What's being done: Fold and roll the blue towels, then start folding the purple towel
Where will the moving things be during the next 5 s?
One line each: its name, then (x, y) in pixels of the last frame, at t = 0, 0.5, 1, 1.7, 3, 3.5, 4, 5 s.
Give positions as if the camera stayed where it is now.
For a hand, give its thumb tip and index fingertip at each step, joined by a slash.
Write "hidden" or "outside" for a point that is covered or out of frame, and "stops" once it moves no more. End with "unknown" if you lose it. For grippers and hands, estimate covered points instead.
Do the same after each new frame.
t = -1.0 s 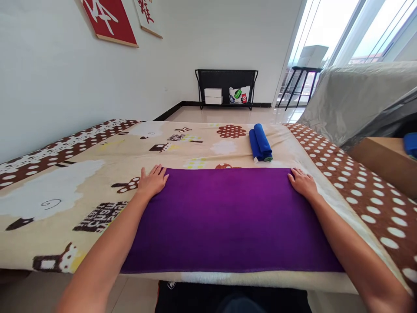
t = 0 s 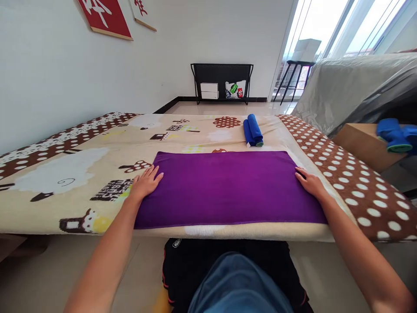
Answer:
purple towel: (227, 186) (227, 186) (227, 186) (227, 186) (225, 191) (228, 184) (236, 139) (221, 119)
left hand: (162, 175)/(158, 168) (232, 191)/(231, 180) (160, 202)/(154, 192) (199, 184)/(197, 172) (229, 153)/(227, 150) (229, 142)/(227, 141) (174, 83)/(170, 81) (122, 50)/(114, 55)
right hand: (297, 174)/(295, 169) (234, 191)/(230, 181) (296, 195)/(296, 187) (264, 191)/(266, 181) unknown

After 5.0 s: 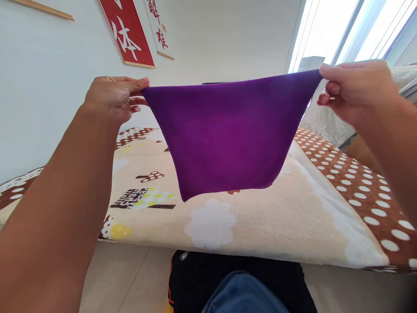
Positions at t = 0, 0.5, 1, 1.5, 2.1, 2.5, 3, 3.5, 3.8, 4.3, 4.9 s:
purple towel: (229, 135) (230, 122) (226, 144) (219, 129) (220, 174) (222, 182) (222, 192) stops
left hand: (152, 83)/(144, 87) (114, 60)/(129, 78) (174, 101)/(170, 100) (164, 123)/(159, 120) (179, 194)/(177, 192) (175, 207)/(171, 204) (172, 228)/(168, 223) (211, 201)/(217, 190) (221, 206)/(218, 194) (208, 206)/(210, 190) (223, 173)/(222, 166)
right hand: (316, 69)/(331, 77) (329, 65)/(350, 70) (284, 94)/(291, 97) (271, 115)/(274, 118) (263, 187)/(269, 194) (273, 198)/(276, 204) (278, 219)/(283, 225) (233, 197)/(227, 188) (233, 206)/(229, 197) (248, 202)/(238, 189) (227, 174)/(223, 168)

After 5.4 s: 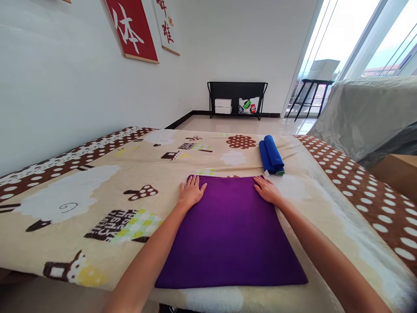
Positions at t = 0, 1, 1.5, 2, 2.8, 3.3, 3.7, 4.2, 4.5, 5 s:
purple towel: (229, 228) (229, 228) (229, 228) (229, 228) (229, 228) (229, 228) (229, 229) (230, 235) (230, 236) (230, 228)
left hand: (204, 183)/(198, 176) (222, 184)/(221, 175) (213, 187)/(207, 180) (232, 198)/(231, 188) (210, 285)/(218, 257) (157, 293)/(171, 280) (153, 291)/(165, 284) (143, 302)/(154, 296) (146, 299)/(153, 294) (157, 270)/(159, 258)
right hand: (256, 184)/(254, 178) (242, 183)/(241, 177) (249, 187)/(251, 180) (233, 197)/(230, 188) (258, 287)/(243, 266) (306, 286)/(290, 267) (309, 284)/(296, 277) (318, 304)/(306, 299) (315, 298)/(308, 292) (304, 270)/(299, 262)

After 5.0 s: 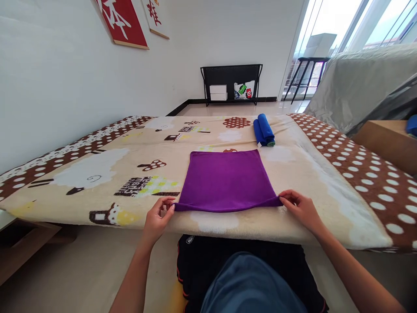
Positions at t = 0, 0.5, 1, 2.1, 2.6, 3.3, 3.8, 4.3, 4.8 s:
left hand: (174, 206)/(174, 201) (178, 205)/(183, 205) (192, 205)/(194, 202) (191, 218)/(198, 203) (180, 217)/(188, 210) (176, 210)/(178, 209) (175, 213)/(178, 210) (222, 211)/(225, 205) (209, 203)/(211, 197)
right hand: (280, 198)/(279, 197) (279, 202)/(272, 198) (271, 206)/(268, 202) (267, 224)/(259, 207) (272, 212)/(263, 209) (280, 204)/(276, 204) (283, 206)/(284, 209) (240, 208)/(238, 207) (257, 197)/(253, 197)

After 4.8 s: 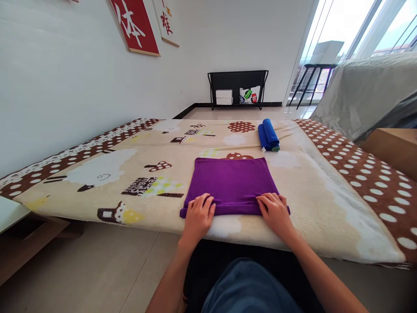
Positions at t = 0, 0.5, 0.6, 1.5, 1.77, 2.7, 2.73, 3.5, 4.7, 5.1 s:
left hand: (212, 206)/(214, 199) (230, 211)/(232, 198) (212, 207)/(212, 194) (226, 211)/(237, 198) (229, 215)/(235, 202) (194, 201)/(201, 201) (197, 201)/(204, 199) (218, 198)/(223, 188) (201, 193)/(200, 187) (234, 188)/(234, 181)
right hand: (260, 202)/(256, 202) (253, 214)/(248, 202) (269, 211)/(266, 198) (261, 206)/(253, 198) (254, 213)/(246, 201) (276, 198)/(269, 193) (274, 198)/(266, 191) (251, 200)/(251, 190) (266, 193)/(265, 185) (238, 189)/(237, 182)

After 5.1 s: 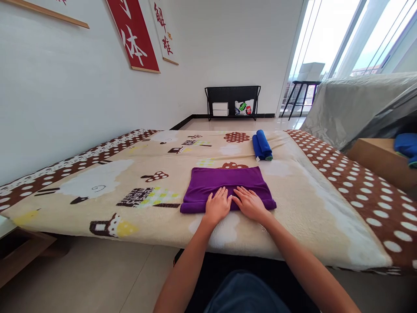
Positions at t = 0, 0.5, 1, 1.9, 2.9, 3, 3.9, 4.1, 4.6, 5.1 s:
purple towel: (227, 189) (227, 189) (227, 190) (232, 198) (232, 195) stops
left hand: (231, 197)/(231, 190) (206, 202)/(211, 194) (197, 215)/(206, 202) (188, 212)/(194, 211) (233, 206)/(234, 199) (224, 204)/(224, 197) (200, 179)/(198, 178) (198, 177)/(197, 175) (200, 181)/(199, 180) (200, 174)/(197, 176)
right hand: (234, 198)/(233, 191) (261, 201)/(258, 193) (268, 216)/(260, 204) (276, 209)/(272, 212) (237, 209)/(235, 200) (243, 207)/(242, 199) (266, 177)/(265, 176) (265, 174)/(264, 174) (265, 176)/(265, 175) (266, 171)/(266, 171)

